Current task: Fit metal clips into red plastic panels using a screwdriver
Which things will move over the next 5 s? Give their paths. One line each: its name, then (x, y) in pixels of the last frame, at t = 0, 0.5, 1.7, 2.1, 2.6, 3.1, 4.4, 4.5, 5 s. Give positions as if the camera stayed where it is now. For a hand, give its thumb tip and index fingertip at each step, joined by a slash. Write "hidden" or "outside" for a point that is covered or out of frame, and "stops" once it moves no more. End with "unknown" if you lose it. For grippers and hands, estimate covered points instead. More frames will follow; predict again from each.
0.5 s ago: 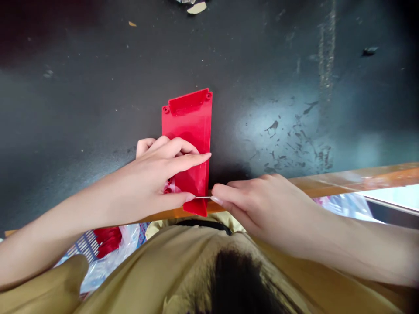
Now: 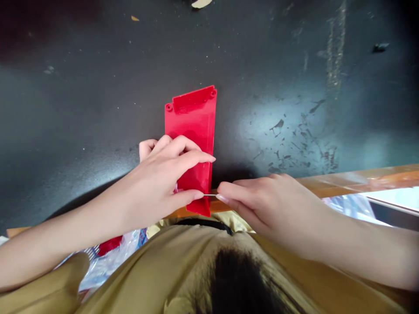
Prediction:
blue-handled screwdriver: (229, 196) (228, 195) (238, 200) (239, 199) (240, 198) (240, 194) (256, 183) (251, 192) (238, 196)
left hand: (199, 185)/(212, 167) (200, 183)/(212, 164) (192, 180)/(210, 165) (200, 189)/(210, 164) (201, 188)/(210, 163) (202, 190)/(210, 165) (196, 183)/(209, 166) (191, 183)/(209, 167) (185, 186)/(210, 167)
right hand: (225, 195)/(233, 205) (227, 197)/(231, 205) (226, 201)/(217, 199) (227, 199)/(220, 204) (227, 197)/(222, 205) (225, 196)/(227, 206) (242, 184)/(237, 185) (238, 194)/(235, 196) (225, 198)/(226, 204)

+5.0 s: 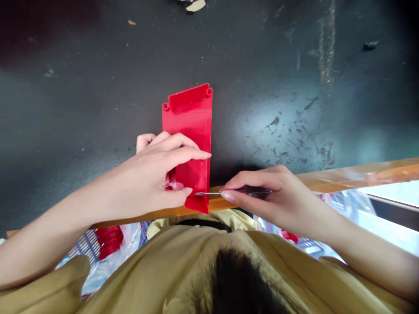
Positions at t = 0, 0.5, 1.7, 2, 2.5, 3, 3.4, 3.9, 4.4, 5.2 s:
blue-handled screwdriver: (236, 193) (236, 192) (246, 179) (221, 193) (217, 191) (215, 189) (214, 189) (215, 189) (215, 188) (219, 186)
left hand: (184, 184)/(208, 165) (187, 185)/(208, 164) (180, 178)/(199, 153) (174, 184)/(192, 159) (178, 183)/(195, 158) (173, 189)/(195, 160) (176, 189)/(194, 162) (176, 187)/(195, 161) (177, 189)/(194, 165) (177, 182)/(192, 161)
right hand: (223, 195)/(224, 202) (223, 193)/(226, 203) (232, 174)/(246, 190) (209, 196)/(214, 201) (207, 190)/(215, 199) (206, 190)/(216, 200) (205, 190)/(214, 200) (207, 190)/(218, 200) (206, 188)/(219, 200) (209, 187)/(223, 198)

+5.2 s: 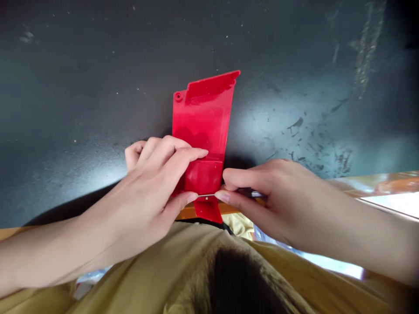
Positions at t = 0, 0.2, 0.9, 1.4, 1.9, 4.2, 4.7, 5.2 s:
red plastic panel: (201, 144) (200, 144) (198, 155) (196, 159) (196, 162) hidden hidden hidden
blue-handled screwdriver: (236, 193) (236, 193) (268, 146) (273, 139) stops
left hand: (187, 184)/(206, 162) (191, 185)/(205, 161) (175, 205)/(188, 195) (180, 215)/(190, 199) (180, 215)/(192, 200) unknown
right hand: (222, 192)/(238, 205) (218, 193)/(235, 207) (258, 172)/(258, 161) (214, 213)/(203, 197) (211, 213)/(200, 195) unknown

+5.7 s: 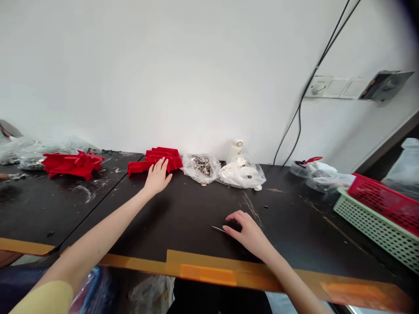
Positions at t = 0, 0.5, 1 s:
left hand: (171, 175)/(170, 165) (168, 168)/(167, 162) (153, 168)/(151, 162)

